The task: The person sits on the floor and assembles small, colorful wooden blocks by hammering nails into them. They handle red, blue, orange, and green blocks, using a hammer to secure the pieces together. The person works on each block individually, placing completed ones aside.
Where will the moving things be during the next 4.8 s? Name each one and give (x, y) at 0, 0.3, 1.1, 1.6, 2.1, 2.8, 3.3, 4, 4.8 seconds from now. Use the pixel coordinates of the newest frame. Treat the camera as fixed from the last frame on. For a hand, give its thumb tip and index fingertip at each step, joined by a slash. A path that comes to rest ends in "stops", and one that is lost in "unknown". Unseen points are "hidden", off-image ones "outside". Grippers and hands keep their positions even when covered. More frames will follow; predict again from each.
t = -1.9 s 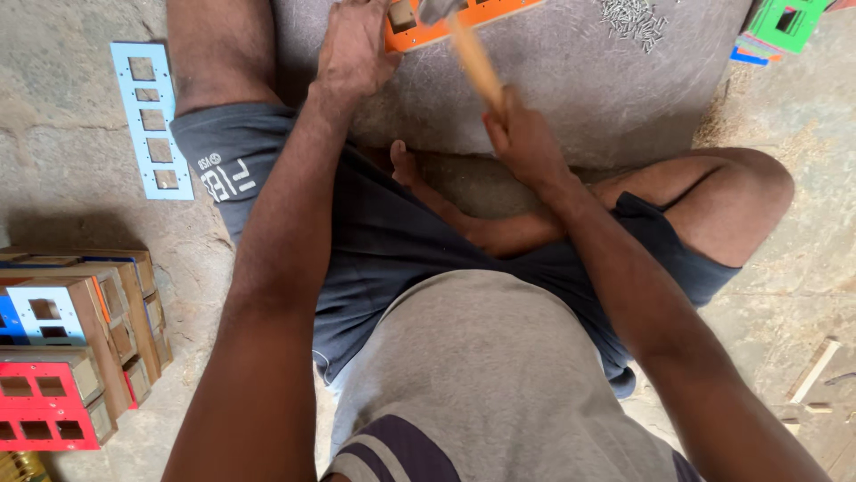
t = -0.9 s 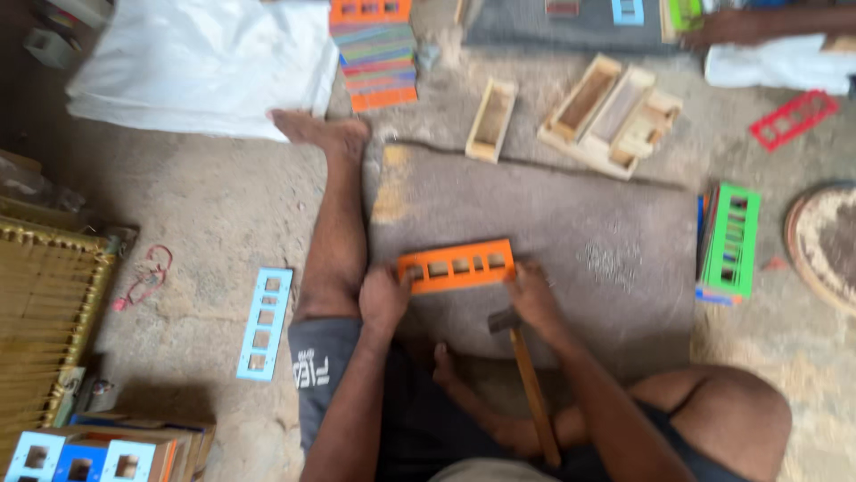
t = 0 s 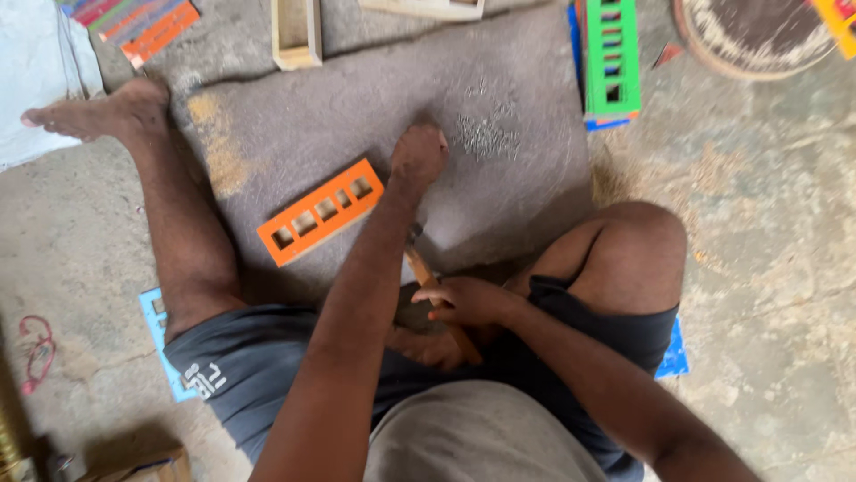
hammer with wooden handle: (428, 281) (428, 277) (453, 236) (422, 215) (579, 258) (464, 246) (450, 245) (448, 240) (389, 233)
wooden box with orange faceplate: (322, 212) (322, 212) (324, 212) (325, 217) (336, 211) (355, 188) (355, 188) (364, 180) (374, 179)
left hand: (449, 141)/(445, 140) (403, 188)/(408, 175) (371, 203)/(368, 198) (379, 207)/(374, 199) (376, 209)/(356, 180) (450, 141)/(444, 128) (460, 127)/(462, 120) (327, 226)/(321, 220) (341, 230)/(331, 214)
right hand: (431, 319)/(413, 298) (441, 314)/(419, 297) (451, 271)/(462, 274) (436, 260)/(439, 235) (478, 290)/(471, 266) (459, 277)/(472, 282) (447, 273)/(456, 273) (454, 280)/(466, 268) (409, 272)/(415, 255)

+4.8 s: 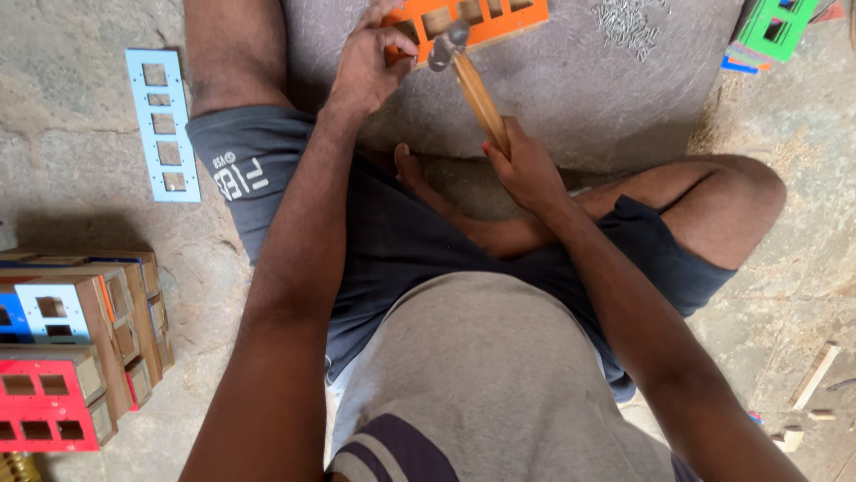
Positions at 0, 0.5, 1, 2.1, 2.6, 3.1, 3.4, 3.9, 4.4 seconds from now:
hammer with wooden handle: (475, 91) (474, 82) (516, 149) (462, 31) (541, 134) (513, 150) (512, 147) (510, 156) (510, 156)
wooden box with orange faceplate: (465, 21) (467, 25) (462, 15) (445, 28) (440, 25) (161, 195) outside outside outside
left hand: (414, 66)/(412, 41) (397, 73)/(394, 2) (483, 43)/outside (482, 50)/outside (461, 30)/outside unknown
right hand: (485, 142)/(495, 127) (488, 132)/(497, 115) (509, 186)/(516, 192) (475, 100)/(492, 50) (532, 182)/(540, 157) (518, 176)/(534, 150) (522, 171)/(536, 144) (541, 145)/(548, 107) (567, 113)/(573, 92)

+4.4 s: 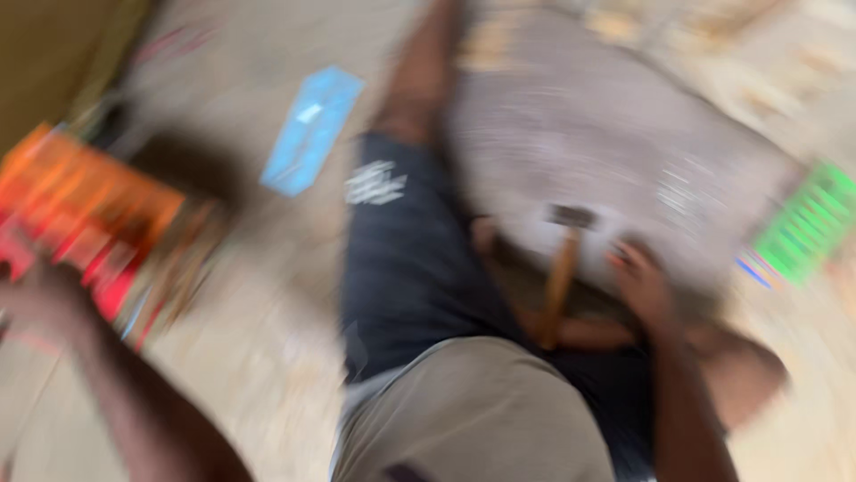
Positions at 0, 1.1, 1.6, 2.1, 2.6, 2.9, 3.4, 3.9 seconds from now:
hammer with wooden handle: (562, 270) (562, 270) (562, 270) (606, 259) (678, 134) (668, 147) (601, 297) (595, 283)
open wooden box frame: hidden (776, 46) (507, 147) (542, 122) (538, 130) (531, 126) (520, 179) (544, 171)
left hand: (26, 242)/(28, 238) (508, 148)/(510, 126) (517, 111)/(521, 127) (548, 117)/(535, 104) (547, 129)/(536, 114) (544, 126)/(531, 109) (534, 158)/(535, 149) (514, 136)/(515, 119)
right hand: (612, 260)/(620, 247) (733, 78)/(755, 60) (535, 212)/(540, 185) (593, 283)/(626, 244) (646, 203)/(692, 148) (632, 215)/(677, 167) (585, 318)/(608, 296) (574, 296)/(608, 273)

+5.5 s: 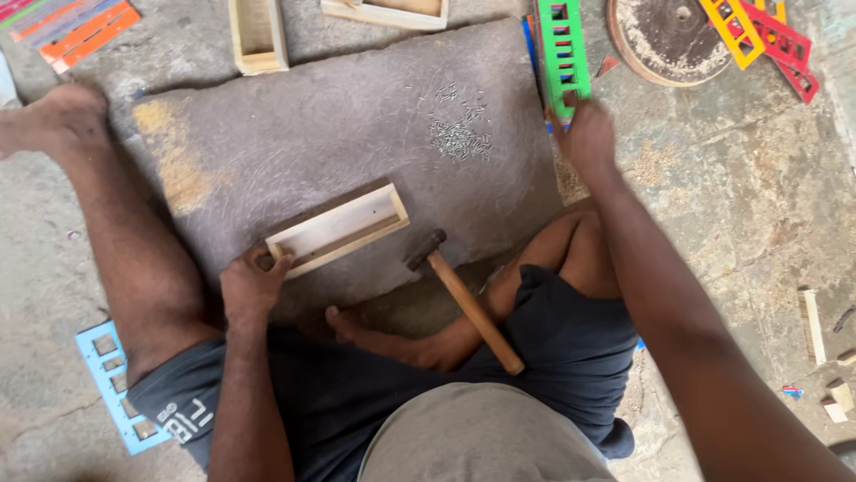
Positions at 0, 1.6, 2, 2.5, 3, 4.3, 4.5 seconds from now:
hammer with wooden handle: (465, 297) (465, 297) (465, 297) (465, 297) (465, 297) (462, 285) (415, 218)
open wooden box frame: (337, 232) (315, 209) (312, 209) (308, 213) (299, 219) (309, 218) (307, 217)
green faceplate with cutouts: (562, 48) (307, 203) (307, 204) (308, 205) (297, 212) (306, 213) (305, 213)
left hand: (290, 255)/(268, 246) (273, 253)/(253, 233) (290, 240)/(256, 215) unknown
right hand: (549, 113)/(559, 108) (374, 200)/(369, 184) (372, 205)/(370, 188) (378, 208)/(369, 184) (373, 203)/(368, 188) (444, 287)/(455, 268) (429, 252)/(431, 216)

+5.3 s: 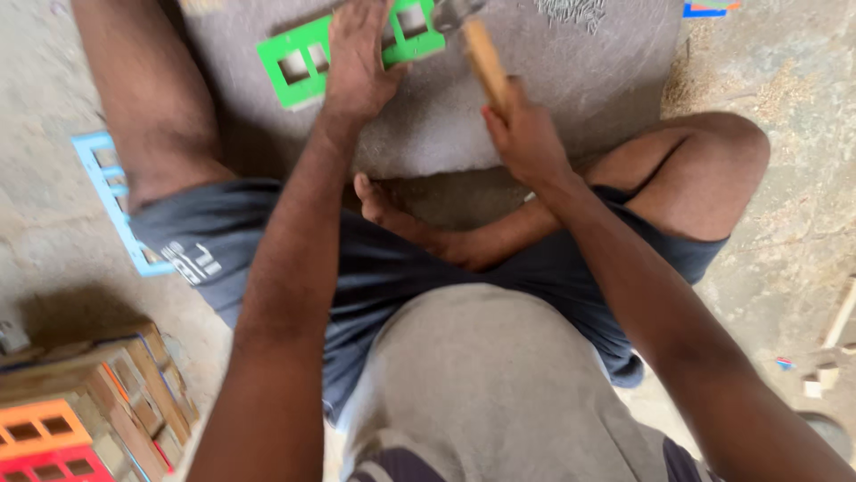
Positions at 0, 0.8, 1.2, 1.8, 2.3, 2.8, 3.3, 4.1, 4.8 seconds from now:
hammer with wooden handle: (484, 64) (508, 168) (500, 172) (504, 170) (470, 166) (389, 118) (395, 103) (410, 103) (486, 188)
open wooden box frame: (350, 56) (380, 46) (377, 33) (377, 33) (376, 30) (385, 30) (382, 38) (389, 32) (350, 16)
green faceplate with cutouts: (349, 48) (376, 39) (372, 25) (372, 25) (372, 21) (381, 22) (379, 29) (387, 24) (349, 7)
left hand: (407, 63)/outside (347, 106)/(316, 21) (510, 16)/outside (315, 65)/(320, 54) (330, 82)/(330, 71) (349, 89)/(348, 78) (348, 89)/(346, 78) (335, 96)/(304, 31) (270, 3)/outside
right hand: (487, 111)/(502, 96) (482, 172)/(508, 158) (469, 165)/(489, 138) (470, 157)/(487, 128) (470, 183)/(479, 179) (420, 155)/(426, 129) (428, 143)/(435, 110) (446, 143)/(458, 130) (424, 72)/(433, 54)

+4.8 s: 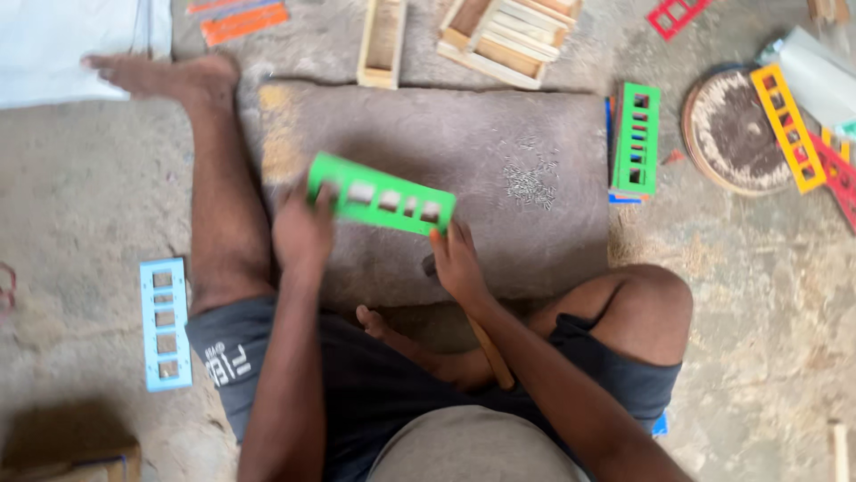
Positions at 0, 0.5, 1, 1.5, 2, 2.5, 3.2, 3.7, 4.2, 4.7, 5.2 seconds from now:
hammer with wooden handle: (479, 328) (479, 328) (487, 335) (476, 292) (484, 261) (477, 258) (509, 257) (512, 261) (492, 278) (490, 278) (460, 282)
open wooden box frame: (381, 199) (368, 227) (376, 227) (376, 227) (376, 227) (372, 226) (371, 229) (382, 219) (404, 203) stops
green faceplate with cutouts: (381, 194) (368, 222) (374, 221) (374, 221) (374, 221) (371, 222) (370, 224) (382, 214) (402, 199) stops
left hand: (330, 190)/(319, 187) (397, 202)/(381, 178) (501, 193)/(497, 192) (397, 222)/(401, 217) (383, 212)/(381, 199) (412, 223)/(410, 214) (406, 232)/(401, 201) (423, 220)/(415, 175) (509, 197)/(495, 190) (408, 210)/(412, 200) (350, 223)/(352, 216)
right hand: (430, 236)/(437, 225) (469, 300)/(476, 267) (439, 316)/(433, 283) (446, 280)/(437, 264) (485, 270)/(473, 258) (475, 284)/(480, 291) (499, 296)/(503, 274) (500, 299)/(504, 303) (472, 306)/(477, 312) (469, 305)/(473, 311) (470, 313)/(481, 304)

